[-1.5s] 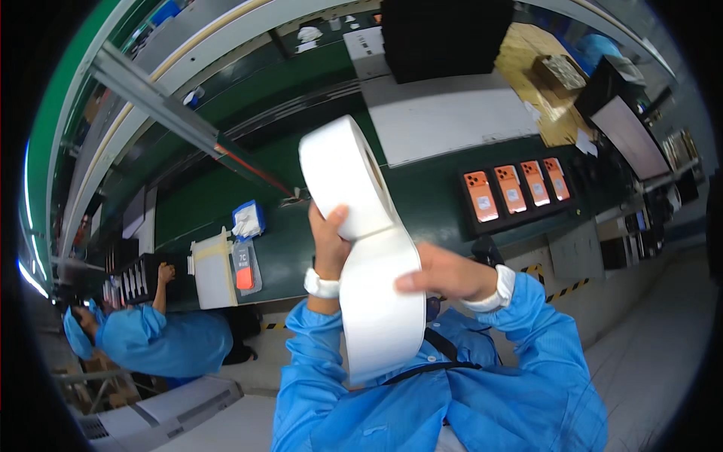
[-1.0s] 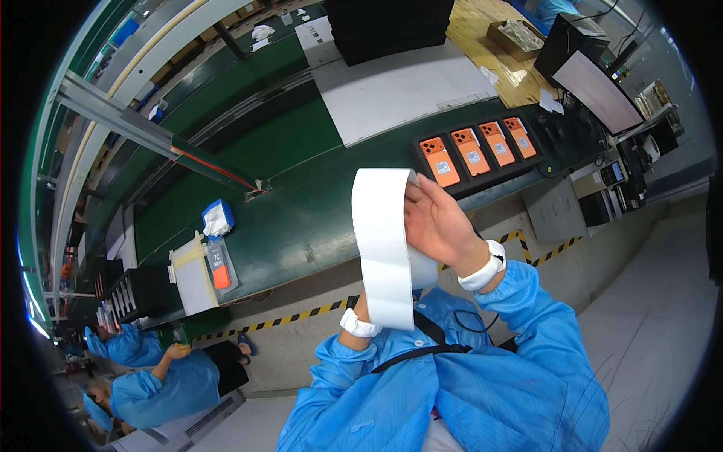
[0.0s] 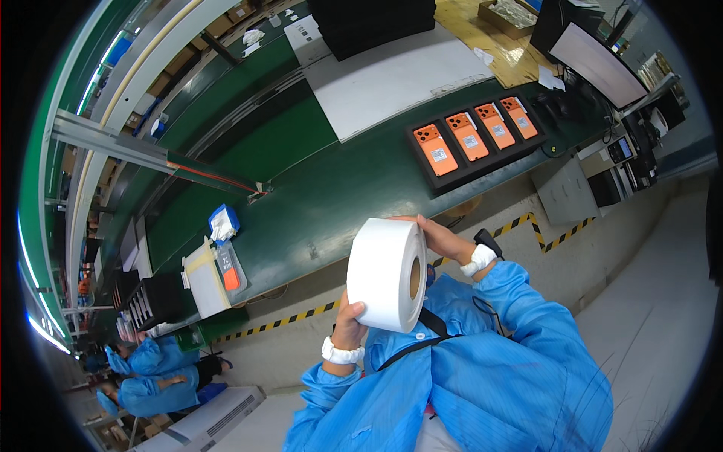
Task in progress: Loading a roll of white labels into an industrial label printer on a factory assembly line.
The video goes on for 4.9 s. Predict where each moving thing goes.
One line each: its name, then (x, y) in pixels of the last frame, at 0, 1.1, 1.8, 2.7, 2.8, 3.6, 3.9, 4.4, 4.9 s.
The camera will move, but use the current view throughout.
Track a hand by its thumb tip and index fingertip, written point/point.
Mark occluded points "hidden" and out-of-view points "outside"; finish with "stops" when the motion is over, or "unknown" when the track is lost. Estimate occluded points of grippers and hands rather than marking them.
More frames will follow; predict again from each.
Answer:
roll of white labels: (387, 275) (365, 220) (366, 202) (361, 207) stops
left hand: (362, 305)/(370, 275) (322, 251)/(334, 234) (348, 210)/(330, 202) (350, 211)/(340, 204) (349, 212)/(340, 205) (349, 211)/(340, 202) (357, 220)/(339, 194) (370, 237)/(368, 207) (353, 232)/(344, 205)
right hand: (415, 218)/(390, 223) (388, 219)/(396, 196) (374, 201)/(396, 173) (372, 204)/(392, 187) (372, 204)/(391, 186) (371, 204)/(391, 187) (371, 203)/(395, 187) (370, 201)/(397, 193) (373, 202)/(392, 187)

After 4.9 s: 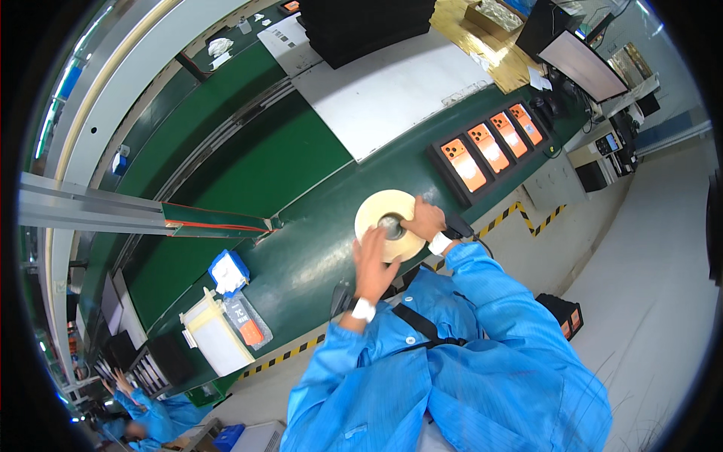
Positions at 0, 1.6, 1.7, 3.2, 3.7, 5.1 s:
roll of white labels: (391, 226) (451, 300) (451, 298) (497, 279) (577, 275) (619, 279)
left hand: (394, 261)/(381, 234) (453, 358)/(455, 318) (452, 358)/(455, 318) (503, 299)/(486, 275) (565, 296)/(556, 274) (620, 267)/(608, 277)
right hand: (401, 223)/(417, 204) (465, 259)/(462, 237) (467, 258)/(465, 235) (511, 297)/(510, 269) (599, 287)/(613, 258) (628, 279)/(617, 282)

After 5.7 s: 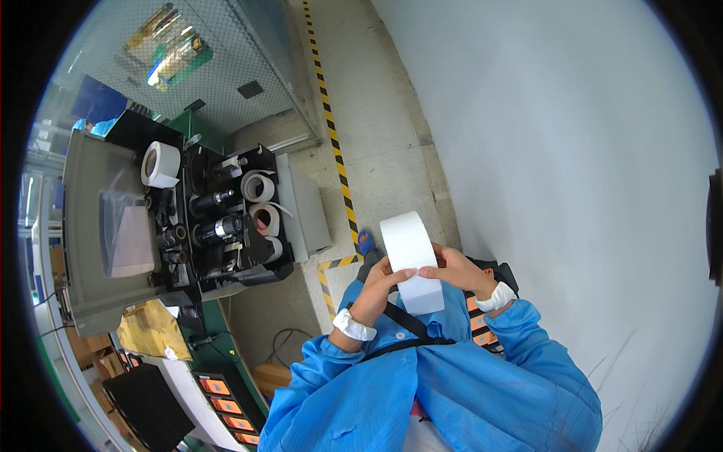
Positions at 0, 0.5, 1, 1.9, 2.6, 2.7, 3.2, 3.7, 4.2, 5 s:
roll of white labels: (410, 254) (378, 147) (316, 126) (300, 130) (244, 160) (240, 158) (235, 163) (236, 167) (242, 167) (223, 173)
left hand: (410, 271)/(409, 258) (385, 159)/(385, 160) (340, 135)/(325, 142) (240, 182)/(249, 185) (229, 177)/(229, 186) (229, 173)/(226, 186) (268, 163)/(238, 181) (293, 176)/(293, 178) (274, 169)/(273, 173) (264, 166)/(269, 162)
right hand: (421, 270)/(416, 248) (395, 167)/(395, 152) (344, 106)/(337, 125) (310, 113)/(315, 125) (263, 153)/(266, 162) (262, 152)/(264, 161) (258, 150)/(260, 164) (248, 151)/(250, 160) (243, 153)/(251, 161) (224, 156)/(232, 165)

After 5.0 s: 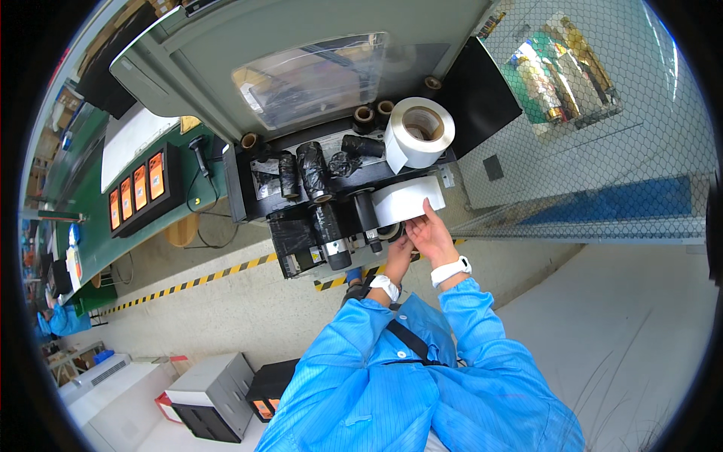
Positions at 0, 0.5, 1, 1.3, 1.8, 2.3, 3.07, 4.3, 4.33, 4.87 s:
left hand: (413, 236)/(418, 235) (408, 262)/(412, 265) (480, 386)/(501, 381) (530, 417)/(549, 395) (477, 403)/(490, 382) (352, 249)/(355, 244) (347, 231)/(348, 225) (404, 250)/(387, 217) stops
right hand: (427, 200)/(416, 203) (430, 198)/(412, 204) (451, 229)/(445, 224) (455, 218)/(453, 214) (418, 218)/(410, 202) (413, 214)/(407, 200) (420, 213)/(410, 203) (388, 259)/(388, 263) (386, 260)/(386, 263) (379, 256)/(379, 261)

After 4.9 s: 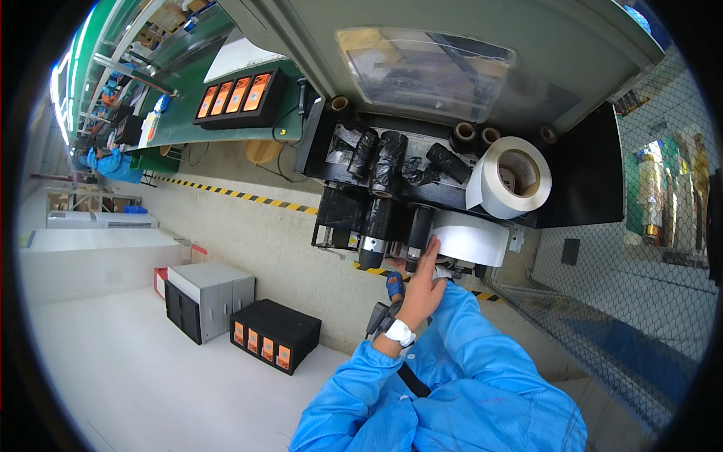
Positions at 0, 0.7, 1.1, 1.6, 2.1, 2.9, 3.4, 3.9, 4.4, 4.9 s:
roll of white labels: (469, 240) (470, 239) (469, 239) (466, 239) (465, 239) (460, 243) (454, 239) (453, 241) (457, 240) (462, 240)
left hand: (442, 279)/(438, 241) (447, 279)/(438, 242) (453, 280)/(441, 244) (458, 277)/(444, 247) (452, 277)/(438, 244) (403, 251)/(411, 241) (396, 246)/(408, 232) (395, 250)/(402, 234) (408, 244)/(415, 232) (405, 239)/(408, 229)
right hand: (418, 273)/(416, 277) (425, 277)/(422, 282) (424, 276)/(422, 283) (416, 252)/(413, 260) (454, 289)/(452, 298) (452, 264)/(448, 241) (455, 259)/(450, 238) (460, 261)/(455, 242) (455, 260)/(447, 236) (468, 271)/(461, 244)

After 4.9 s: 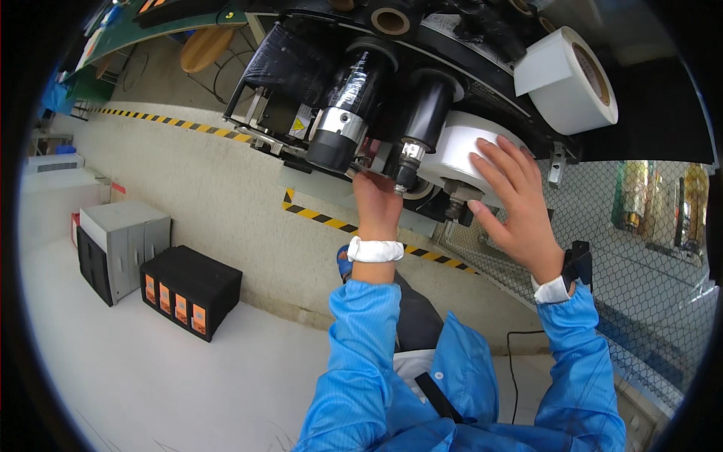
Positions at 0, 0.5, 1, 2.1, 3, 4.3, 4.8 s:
roll of white labels: (477, 155) (475, 149) (475, 150) (480, 158) (481, 157) (478, 155) (495, 163)
left hand: (367, 157)/(373, 143) (366, 167)/(380, 153) (357, 174)/(368, 159) (343, 185)/(356, 161) (347, 178)/(363, 156) (389, 190)/(368, 178) (389, 191)/(396, 177)
right hand: (479, 205)/(477, 159) (472, 199)/(467, 153) (471, 198)/(466, 153) (478, 211)/(476, 160) (472, 211)/(471, 167) (479, 220)/(482, 180) (504, 220)/(506, 183)

